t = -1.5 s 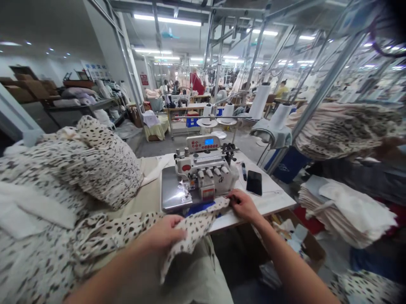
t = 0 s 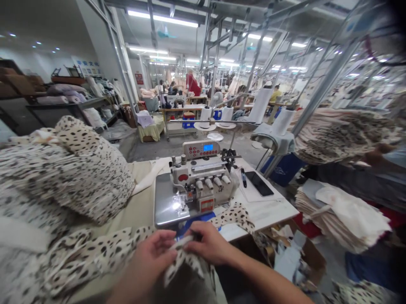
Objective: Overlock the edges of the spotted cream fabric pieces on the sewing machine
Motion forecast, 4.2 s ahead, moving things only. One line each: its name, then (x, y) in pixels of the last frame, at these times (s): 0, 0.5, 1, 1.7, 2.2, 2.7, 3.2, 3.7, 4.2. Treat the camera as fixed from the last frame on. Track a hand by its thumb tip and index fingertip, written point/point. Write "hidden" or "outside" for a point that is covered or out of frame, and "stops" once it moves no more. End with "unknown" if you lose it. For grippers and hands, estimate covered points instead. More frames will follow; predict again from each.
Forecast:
spotted cream fabric strip: (187, 256) (183, 247) (180, 255) (156, 249) (155, 248) (147, 242) (165, 231) (162, 240) (159, 240)
black thread snips: hidden hidden (195, 235) (163, 239) (165, 243) (192, 243) (174, 230) (186, 226) (180, 228)
left hand: (180, 252)/(176, 239) (165, 268)/(163, 267) (161, 259)/(167, 255) (148, 245)/(149, 243) (150, 253)/(153, 248) (87, 242)/(85, 244) (152, 222)/(159, 217) (163, 228)/(165, 225) (162, 226)/(166, 228)
right hand: (185, 248)/(184, 241) (174, 272)/(165, 263) (185, 241)/(183, 244) (148, 244)/(157, 250) (153, 244)/(158, 248) (188, 242)/(182, 237) (155, 235)/(162, 232) (171, 227)/(178, 228) (161, 239)/(170, 235)

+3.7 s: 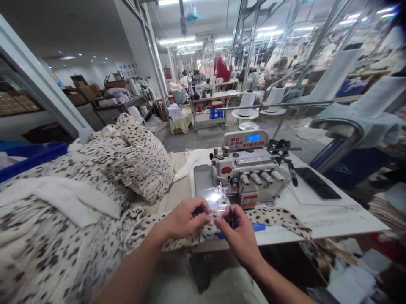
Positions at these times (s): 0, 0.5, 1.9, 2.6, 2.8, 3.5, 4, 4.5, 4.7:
spotted cream fabric strip: (208, 228) (206, 227) (208, 224) (219, 217) (224, 215) (231, 213) stops
black thread snips: (232, 219) (225, 220) (228, 218) (237, 217) (237, 216) (244, 210) hidden hidden hidden
left hand: (209, 217)/(210, 215) (209, 216)/(211, 218) (207, 214)/(203, 210) (220, 201)/(218, 203) (221, 211)/(226, 210) (224, 215)/(228, 208) (224, 215)/(228, 209) (221, 218)/(227, 206) (222, 218)/(227, 202)
right hand: (217, 218)/(223, 219) (207, 227)/(216, 225) (210, 221)/(212, 216) (226, 209)/(226, 220) (226, 209)/(227, 220) (238, 206)/(239, 212) (238, 206)/(241, 216) (238, 205)/(239, 214) (236, 202)/(237, 212)

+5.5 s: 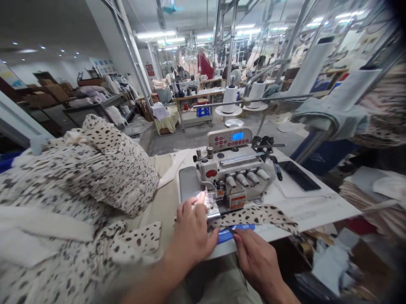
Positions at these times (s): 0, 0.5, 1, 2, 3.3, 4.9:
spotted cream fabric strip: (219, 220) (194, 222) (205, 221) (228, 225) (169, 226) (157, 250)
black thread snips: (232, 232) (231, 244) (235, 235) (241, 219) (217, 269) (192, 246)
left hand: (214, 227)/(208, 212) (185, 200)/(186, 195) (209, 241)/(211, 238) (242, 253)/(239, 243) (173, 179)/(171, 171) (163, 249)/(166, 252)
right hand: (237, 237)/(232, 234) (222, 238)/(229, 250) (214, 226)/(211, 221) (228, 217)/(229, 218) (211, 273)/(210, 262) (191, 250)/(188, 249)

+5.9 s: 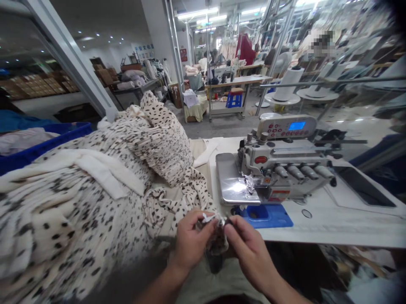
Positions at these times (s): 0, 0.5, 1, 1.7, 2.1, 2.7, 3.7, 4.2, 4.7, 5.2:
spotted cream fabric strip: (209, 220) (212, 222) (212, 224) (211, 225) (210, 227) stops
black thread snips: (227, 223) (223, 228) (223, 228) (226, 228) (223, 229) stops
left hand: (214, 219)/(214, 219) (211, 224)/(221, 217) (213, 225)/(222, 219) (213, 211)/(214, 216) (212, 213)/(212, 218) (212, 212)/(213, 217) (213, 213)/(213, 221) stops
right hand: (227, 225)/(224, 234) (221, 233)/(221, 239) (221, 231)/(226, 243) (225, 220)/(222, 235) (222, 222)/(219, 237) (221, 222)/(219, 237) (221, 225)/(218, 240) stops

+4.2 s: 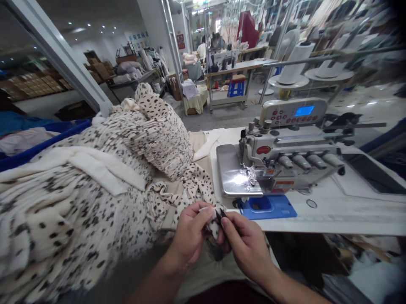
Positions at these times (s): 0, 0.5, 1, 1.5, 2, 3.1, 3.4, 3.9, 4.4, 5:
spotted cream fabric strip: (213, 221) (212, 221) (213, 221) (214, 222) (215, 223) (219, 224) (219, 223) (220, 222) (221, 227) (216, 217)
black thread snips: (222, 222) (220, 221) (222, 221) (223, 222) (224, 223) (243, 225) (251, 223) (246, 230) (244, 222) (238, 225)
left hand: (213, 207)/(214, 216) (214, 208)/(213, 216) (213, 209)/(214, 216) (214, 208)/(214, 215) (216, 211)/(217, 217) (220, 216)/(222, 219) (217, 210)/(218, 211) (217, 209)/(218, 210) (218, 212)/(222, 212) (215, 200)/(211, 199)
right hand: (222, 220)/(219, 232) (222, 220)/(219, 236) (223, 221)/(221, 235) (224, 221)/(222, 234) (224, 219)/(222, 233) (228, 220)/(230, 229) (234, 223)/(238, 231) (231, 221)/(229, 214) (229, 219)/(231, 229) (231, 219)/(226, 229)

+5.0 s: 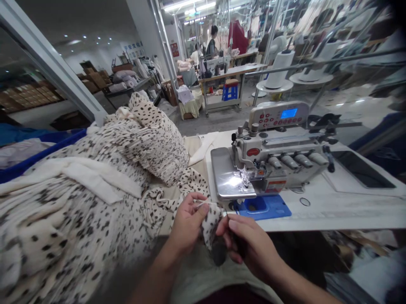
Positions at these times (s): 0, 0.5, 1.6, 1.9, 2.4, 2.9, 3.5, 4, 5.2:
spotted cream fabric strip: (211, 221) (209, 229) (209, 230) (209, 230) (210, 229) (210, 229) (211, 231) (211, 236) (211, 235)
black thread snips: (232, 228) (224, 233) (222, 226) (222, 226) (222, 226) (222, 226) (222, 228) (223, 233) (223, 230)
left hand: (209, 204)/(206, 203) (212, 211)/(209, 210) (213, 220)/(211, 214) (214, 220)/(212, 215) (214, 220)/(212, 214) (214, 220)/(212, 214) (218, 223)/(214, 218) (219, 224)/(219, 227) (215, 224)/(216, 224)
right hand: (224, 222)/(220, 232) (220, 228)/(215, 238) (218, 226)/(219, 245) (218, 228)/(220, 249) (219, 225)/(218, 244) (219, 228)/(217, 244) (219, 230)/(223, 252) (220, 234)/(216, 249) (221, 233)/(222, 252)

